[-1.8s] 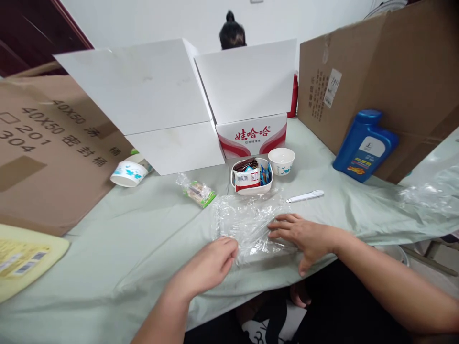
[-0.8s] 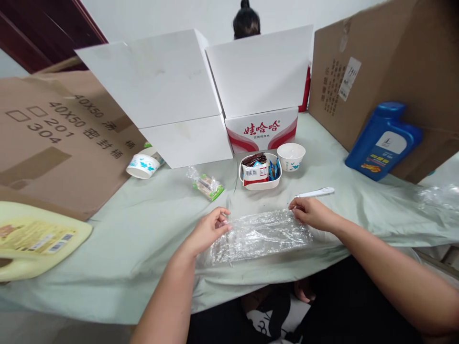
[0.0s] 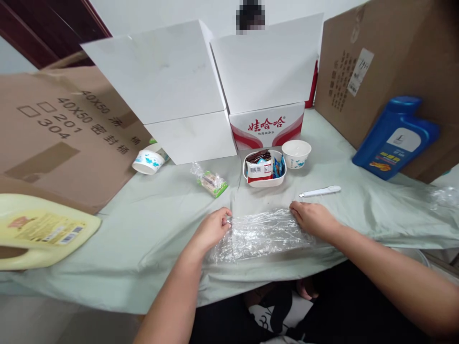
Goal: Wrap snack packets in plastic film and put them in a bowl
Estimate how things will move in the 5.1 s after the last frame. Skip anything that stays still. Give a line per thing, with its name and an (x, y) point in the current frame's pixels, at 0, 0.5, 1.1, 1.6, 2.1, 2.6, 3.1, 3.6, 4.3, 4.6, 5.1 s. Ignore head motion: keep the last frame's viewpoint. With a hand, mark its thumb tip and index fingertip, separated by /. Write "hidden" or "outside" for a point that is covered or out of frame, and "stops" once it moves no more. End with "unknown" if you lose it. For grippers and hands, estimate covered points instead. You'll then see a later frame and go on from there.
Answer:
clear plastic film sheet: (261, 234) (273, 230) (272, 222) (269, 221) (263, 223) (257, 221) (272, 224) (292, 230) (288, 225) (283, 222) (281, 221)
left hand: (227, 226)/(231, 219) (256, 243)/(262, 224) (257, 244)/(257, 213) (244, 250)/(245, 244) (226, 222)/(225, 223) (211, 219)/(210, 215) (261, 233)/(264, 222) (284, 269)/(298, 251) (282, 266)/(295, 246) (279, 256)/(287, 242) (278, 246)/(280, 241)
right hand: (294, 210)/(293, 211) (301, 204)/(300, 202) (317, 244)/(309, 235) (308, 236)/(307, 242) (302, 216)/(299, 219) (295, 210)/(295, 206) (301, 222)/(299, 219) (289, 197)/(282, 205) (284, 220)/(277, 218) (281, 223)/(271, 213) (285, 236)/(277, 219)

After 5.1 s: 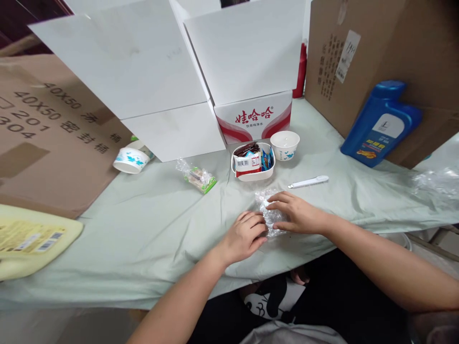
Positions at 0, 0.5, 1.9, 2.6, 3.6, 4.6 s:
clear plastic film sheet: (270, 213) (267, 210) (270, 210) (271, 208) (279, 145) hidden
clear plastic film sheet: (186, 169) (186, 169) (186, 169) (186, 169) (186, 169) (209, 181)
green-edged snack packet: (201, 179) (201, 179) (201, 179) (201, 179) (201, 179) (222, 193)
white utility knife: (309, 182) (309, 182) (309, 182) (309, 182) (309, 182) (298, 188)
left hand: (267, 238)/(270, 232) (262, 230)/(267, 230) (258, 227)/(267, 228) (263, 228)/(273, 222) (263, 229)/(269, 226) (226, 200)/(229, 193)
right hand: (274, 228)/(266, 211) (278, 231)/(276, 232) (278, 204)/(272, 199) (279, 192)/(274, 192) (272, 142)/(278, 142) (302, 186)/(295, 187)

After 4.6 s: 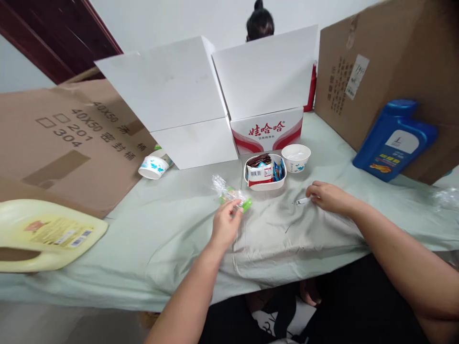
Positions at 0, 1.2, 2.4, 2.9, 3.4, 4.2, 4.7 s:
clear plastic film sheet: (224, 189) (278, 224) (271, 222) (270, 226) (257, 217) (262, 209) (261, 207)
green-edged snack packet: (235, 201) (274, 225) (264, 223) (268, 228) (263, 224) (281, 140) (271, 149)
white utility knife: (310, 199) (297, 206) (321, 191) stops
left hand: (240, 208)/(242, 201) (274, 231)/(271, 216) (252, 219)/(256, 210) (254, 226)/(259, 222) (258, 240)/(264, 242) (265, 250)/(261, 218) (266, 250)/(262, 220)
right hand: (314, 197)/(307, 198) (289, 208)/(283, 204) (297, 191)/(290, 192) (282, 211)/(273, 212) (268, 234)/(272, 222) (283, 149)/(285, 140) (261, 151)/(266, 145)

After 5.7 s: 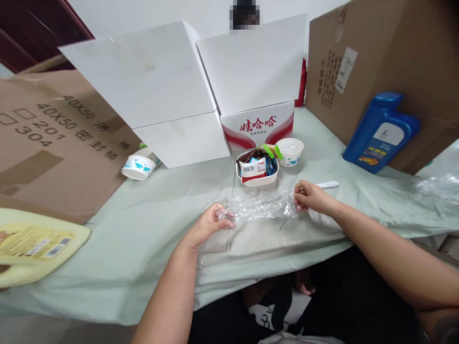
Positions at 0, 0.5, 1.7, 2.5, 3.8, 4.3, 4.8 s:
clear plastic film sheet: (261, 205) (257, 216) (263, 205) (264, 206) (271, 205) (264, 202) (264, 200)
left hand: (232, 221)/(225, 213) (238, 214)/(231, 220) (235, 220)/(227, 199) (232, 223)/(233, 203) (261, 232)/(262, 212) (246, 232)/(241, 205) (235, 217)/(238, 218)
right hand: (291, 195)/(295, 193) (285, 235)/(280, 231) (292, 189)/(293, 191) (294, 187)/(296, 186) (300, 182)/(301, 179) (282, 215)/(280, 191) (292, 221)/(288, 209)

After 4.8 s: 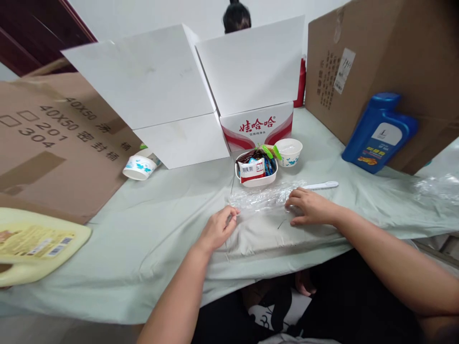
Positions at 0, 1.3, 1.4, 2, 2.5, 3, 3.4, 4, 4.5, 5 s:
clear plastic film sheet: (263, 200) (259, 209) (262, 209) (282, 219) (279, 221) (278, 212) (278, 220) (278, 221) (273, 214) (270, 214)
left hand: (234, 217)/(237, 218) (239, 214)/(241, 209) (232, 214)/(236, 207) (276, 256)/(289, 250) (277, 261)/(288, 242) (283, 249)/(291, 236) (280, 253)/(285, 239) (271, 240)/(280, 238) (268, 231)/(271, 226) (265, 223)/(265, 206)
right hand: (291, 221)/(286, 209) (288, 232)/(275, 210) (297, 219)/(287, 207) (297, 221)/(295, 220) (276, 203)/(277, 203) (282, 193)/(284, 197) (273, 200)/(274, 200) (275, 198)/(277, 197) (278, 233)/(276, 233) (270, 206)/(271, 205)

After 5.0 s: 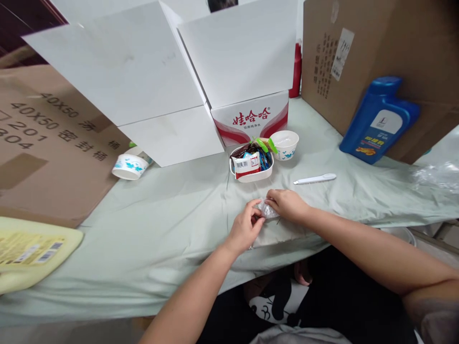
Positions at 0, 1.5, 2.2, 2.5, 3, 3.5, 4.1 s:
clear plastic film sheet: (267, 209) (281, 143) hidden hidden hidden hidden hidden
white paper cup with blue print: (285, 144) (285, 144) (301, 112) (297, 109) stops
white bowl of snack packets: (252, 162) (252, 162) (252, 162) (263, 154) (285, 138) (310, 120) (255, 115)
left hand: (261, 219)/(261, 202) (261, 223)/(264, 216) (260, 224)/(264, 217) (261, 225)/(265, 217) (261, 224)/(264, 217) (261, 225)/(265, 217) (211, 225)/(215, 218)
right hand: (266, 201)/(268, 201) (277, 145)/(279, 145) (294, 129)/(294, 120) unknown

